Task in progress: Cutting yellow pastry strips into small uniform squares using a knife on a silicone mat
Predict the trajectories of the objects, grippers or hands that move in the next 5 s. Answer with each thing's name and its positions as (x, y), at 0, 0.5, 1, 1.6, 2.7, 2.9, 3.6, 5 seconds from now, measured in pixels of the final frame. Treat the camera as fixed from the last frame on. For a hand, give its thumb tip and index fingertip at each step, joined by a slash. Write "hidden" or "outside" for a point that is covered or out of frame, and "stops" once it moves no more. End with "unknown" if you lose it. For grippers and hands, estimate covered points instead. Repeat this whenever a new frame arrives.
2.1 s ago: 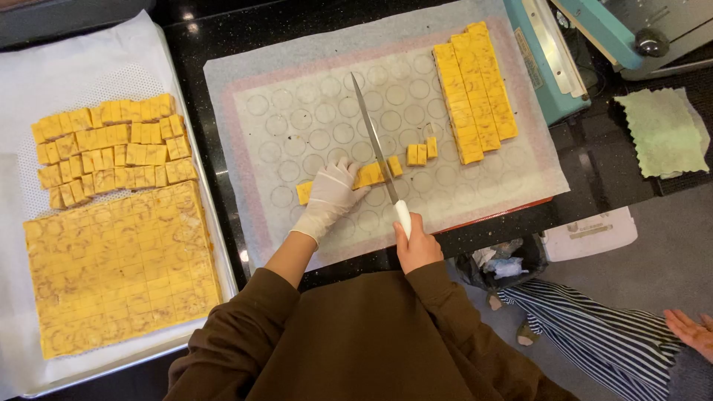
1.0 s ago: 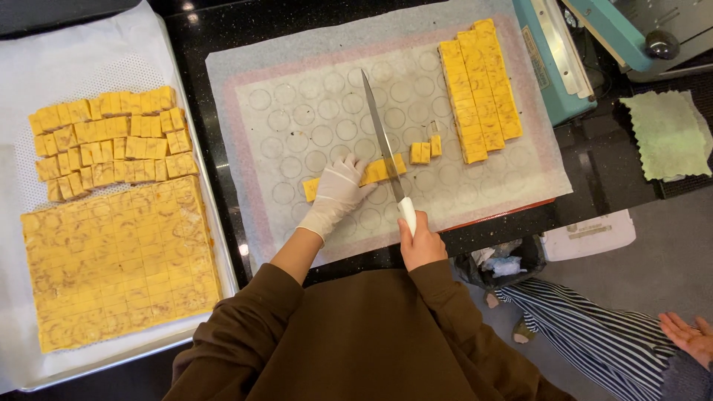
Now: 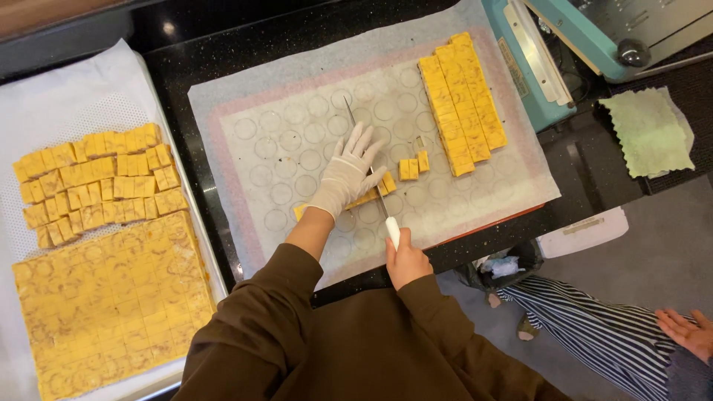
white-handled chef's knife: (377, 188) (377, 191) (383, 191) (374, 192) (367, 192) (365, 191) (358, 182) (353, 195)
yellow pastry strip: (343, 198) (343, 198) (341, 200) (335, 203) (331, 203) (331, 203) (324, 208) (321, 212)
left hand: (386, 173)/(384, 144) (387, 172)/(385, 137) (370, 208)/(356, 187) (361, 210)/(354, 185) (346, 200)/(365, 155) (348, 200)/(365, 155) (339, 218)/(341, 154) (331, 221)/(348, 169)
right hand: (387, 242)/(400, 241) (389, 243)/(400, 241) (399, 251)/(409, 249) (383, 241)/(396, 241) (377, 246)/(390, 246) (376, 246)/(389, 246) (365, 238)/(379, 237) (362, 242)/(377, 241)

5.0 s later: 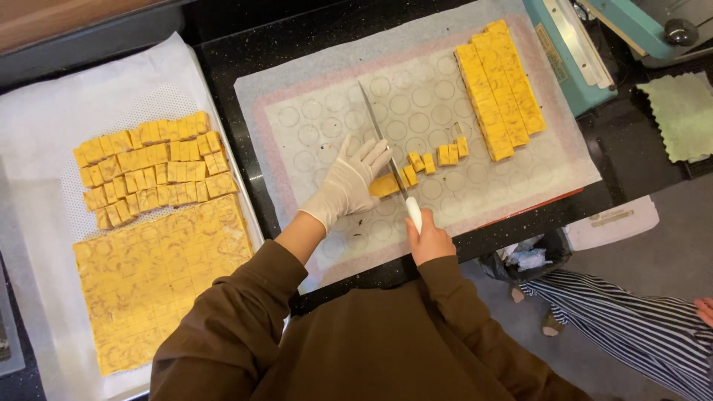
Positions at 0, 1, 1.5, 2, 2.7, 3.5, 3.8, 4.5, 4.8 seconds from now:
white-handled chef's knife: (397, 176) (386, 176) (386, 177) (386, 174) (387, 175) (379, 179) (379, 179) (378, 179) (386, 194)
left hand: (376, 202)/(392, 151) (364, 208)/(382, 153) (360, 204)/(382, 151) (365, 198)/(383, 148) (372, 214)/(363, 192) (370, 206)/(362, 182) (364, 199)/(381, 155) (377, 206)/(369, 159) (376, 200)/(360, 158)
right hand: (406, 221)/(419, 222) (396, 226)/(409, 227) (395, 226)/(408, 227) (396, 221)/(408, 221) (401, 221)/(413, 220) (391, 227)/(402, 227) (390, 229)/(402, 229) (389, 227)/(400, 227) (400, 244)/(411, 244)

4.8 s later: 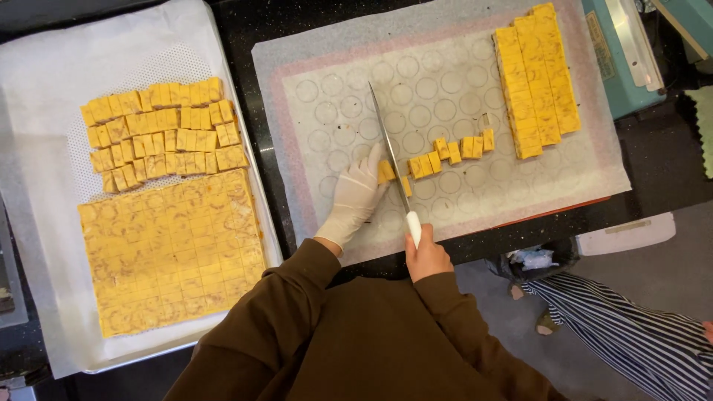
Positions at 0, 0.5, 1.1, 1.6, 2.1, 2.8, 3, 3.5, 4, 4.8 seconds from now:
white-handled chef's knife: (400, 183) (399, 161) (387, 168) (390, 170) (379, 156) (387, 166) (394, 186) (388, 173) (399, 158) (388, 170)
yellow pastry strip: (369, 177) (365, 180) (367, 181) (367, 181) (366, 181) (366, 181) (366, 181) (345, 164) (373, 177) (370, 180)
left hand: (388, 187)/(376, 142) (377, 197)/(363, 163) (375, 196)/(364, 171) (374, 197)/(364, 173) (374, 200)/(365, 172) (373, 197)/(364, 170) (375, 196)/(363, 174) (356, 176)/(341, 155) (383, 195)/(370, 166) (378, 198)/(366, 167)
right hand: (409, 236)/(420, 237) (408, 211)/(419, 213) (398, 220)/(409, 220) (400, 221)/(412, 222) (388, 207)/(401, 204) (395, 217)/(407, 214) (403, 238)/(414, 237) (399, 225)/(410, 222) (408, 211)/(421, 212) (397, 222)/(410, 222)

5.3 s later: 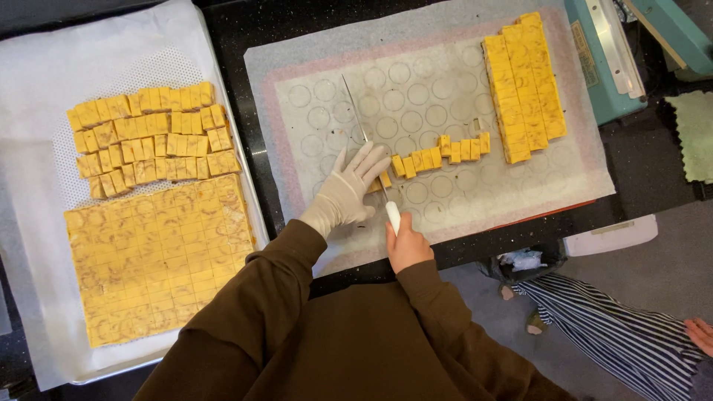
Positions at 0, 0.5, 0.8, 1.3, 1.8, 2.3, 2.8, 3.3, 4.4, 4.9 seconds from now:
white-handled chef's knife: (378, 176) (379, 173) (382, 179) (368, 173) (368, 177) (367, 175) (367, 174) (370, 176) (358, 174) (356, 176)
yellow pastry strip: (367, 186) (364, 185) (358, 175) (360, 182) (361, 183) (361, 183) (359, 182) (364, 195) (353, 178) (352, 177)
left hand: (369, 213)/(390, 160) (365, 203)/(359, 160) (357, 191)/(346, 151) (362, 197)/(349, 154) (363, 206)/(360, 148) (365, 212)/(377, 160) (362, 196)/(352, 154) (366, 208)/(364, 164) (355, 195)/(341, 152) (352, 195)/(341, 150)
right hand: (387, 226)/(400, 227) (387, 223)/(400, 224) (391, 226)/(403, 228) (380, 225)/(393, 225) (380, 227)/(392, 225) (379, 224)/(391, 222) (378, 223)/(392, 222) (379, 227)/(393, 225) (368, 224)/(382, 225) (368, 226)/(381, 227)

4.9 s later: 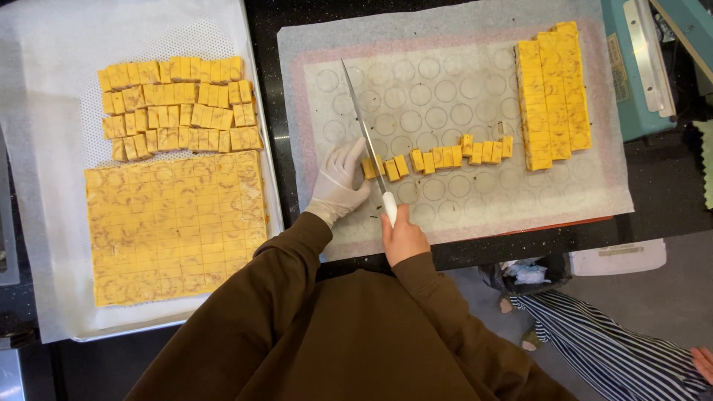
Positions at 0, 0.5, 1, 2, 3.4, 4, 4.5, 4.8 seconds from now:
white-handled chef's knife: (375, 166) (373, 162) (390, 163) (493, 229) (462, 293) (486, 293) (469, 255) (428, 234)
row of cut yellow pastry pieces: hidden hidden (417, 163) (409, 167) (403, 174) (413, 172) (395, 175) (388, 176)
left hand: (368, 185)/(363, 138) (359, 193)/(379, 140) (375, 182)/(369, 137) (469, 167)/(454, 147) (392, 173)/(363, 136) (464, 216)/(434, 136) (424, 220)/(414, 146) (406, 213)/(366, 143)
right hand: (382, 217)/(394, 219) (379, 210)/(391, 211) (399, 219)/(408, 222) (493, 287)/(494, 290) (469, 355)/(472, 348) (492, 354)/(493, 351) (477, 305)/(462, 306) (443, 278)/(429, 287)

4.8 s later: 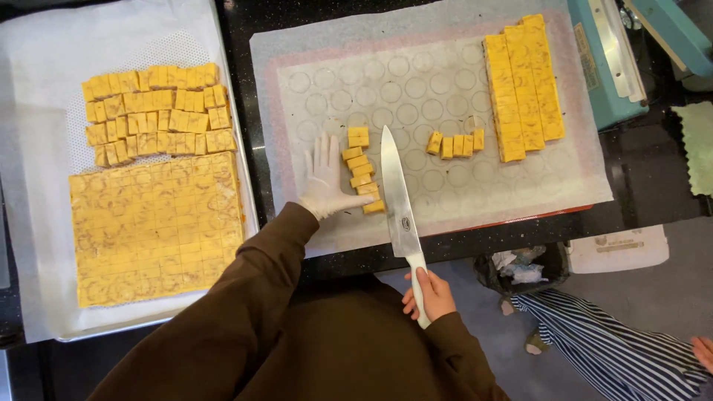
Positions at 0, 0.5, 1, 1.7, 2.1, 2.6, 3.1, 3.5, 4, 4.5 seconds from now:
white-handled chef's knife: (403, 226) (390, 225) (377, 225) (378, 224) (378, 222) (385, 223) (341, 142) (216, 47) (208, 31) (203, 9)
row of cut yellow pastry pieces: (361, 169) (369, 169) (365, 171) (366, 170) (367, 171) (366, 176) (293, 97) (164, 29) (178, 54) (181, 59)
left hand: (375, 204)/(334, 137) (398, 186)/(352, 137) (376, 206)/(346, 147) (386, 206)/(345, 165) (384, 164)/(378, 130) (365, 155)/(362, 122) (258, 74)/(234, 35) (125, 11)/outside (140, 46)/(120, 27) (204, 68)/(182, 35)
right hand: (418, 269)/(406, 279) (402, 263)/(393, 283) (392, 265)/(383, 284) (393, 264)/(384, 284) (397, 263)/(389, 284) (409, 261)/(403, 284) (383, 163)/(385, 195) (252, 47)/(275, 74) (238, 26)/(260, 40) (234, 11)/(256, 28)

